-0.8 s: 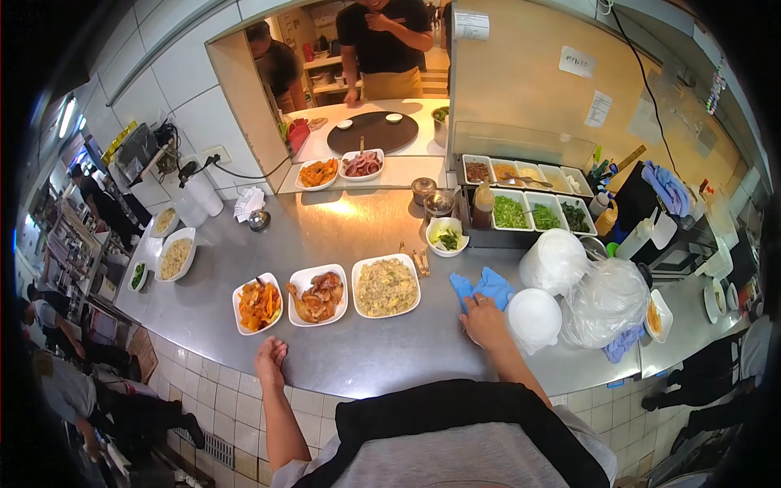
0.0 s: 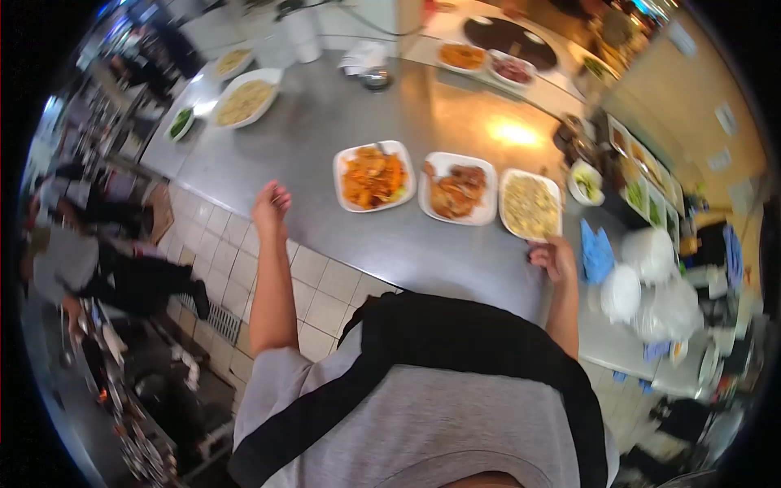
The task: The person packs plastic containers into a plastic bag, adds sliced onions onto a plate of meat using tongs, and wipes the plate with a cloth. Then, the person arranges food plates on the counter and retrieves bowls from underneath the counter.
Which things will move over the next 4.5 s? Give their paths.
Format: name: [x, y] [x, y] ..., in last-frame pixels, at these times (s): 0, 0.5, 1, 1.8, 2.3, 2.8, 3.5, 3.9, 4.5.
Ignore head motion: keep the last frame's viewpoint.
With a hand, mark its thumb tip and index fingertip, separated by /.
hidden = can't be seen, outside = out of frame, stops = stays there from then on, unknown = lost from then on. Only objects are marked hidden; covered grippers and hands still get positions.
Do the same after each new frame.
small white plate of fried rice: [531, 205] [528, 134] [352, 110] [330, 96] stops
large white plate of fried rice: [245, 100] [239, 100] [247, 123] [396, 186] [539, 288] [542, 280] [549, 304] [553, 296] [552, 294]
blue cloth: [596, 254] [596, 254] [596, 254] [596, 246] [590, 293] [577, 280] [586, 288] [588, 297] [590, 279]
left hand: [269, 186]/[275, 182] [253, 115]/[260, 120] [248, 147]/[252, 146] [344, 250]/[350, 228] [491, 309]/[495, 291] [504, 251]/[503, 236] [528, 260]/[534, 241] [520, 259]/[521, 239] [520, 260]/[523, 241]
right hand: [549, 235]/[539, 234] [559, 170]/[549, 166] [371, 109]/[370, 117] [582, 260]/[590, 249] [583, 317]/[587, 305] [587, 269]/[576, 263] [596, 291]/[584, 282] [595, 303]/[586, 294] [592, 283]/[592, 278]

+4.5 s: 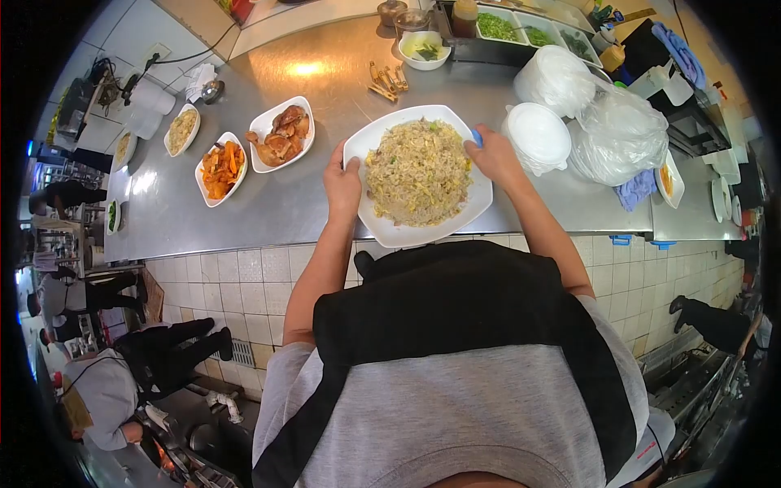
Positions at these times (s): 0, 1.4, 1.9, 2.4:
large white plate of fried rice: [417, 174] [413, 121] stops
left hand: [355, 160]/[350, 140] [375, 182]/[389, 172] [288, 249]/[292, 247] [278, 233]/[279, 231]
right hand: [467, 138]/[472, 134] [388, 191]/[399, 202] [327, 283]/[315, 280] [275, 248]/[267, 242]

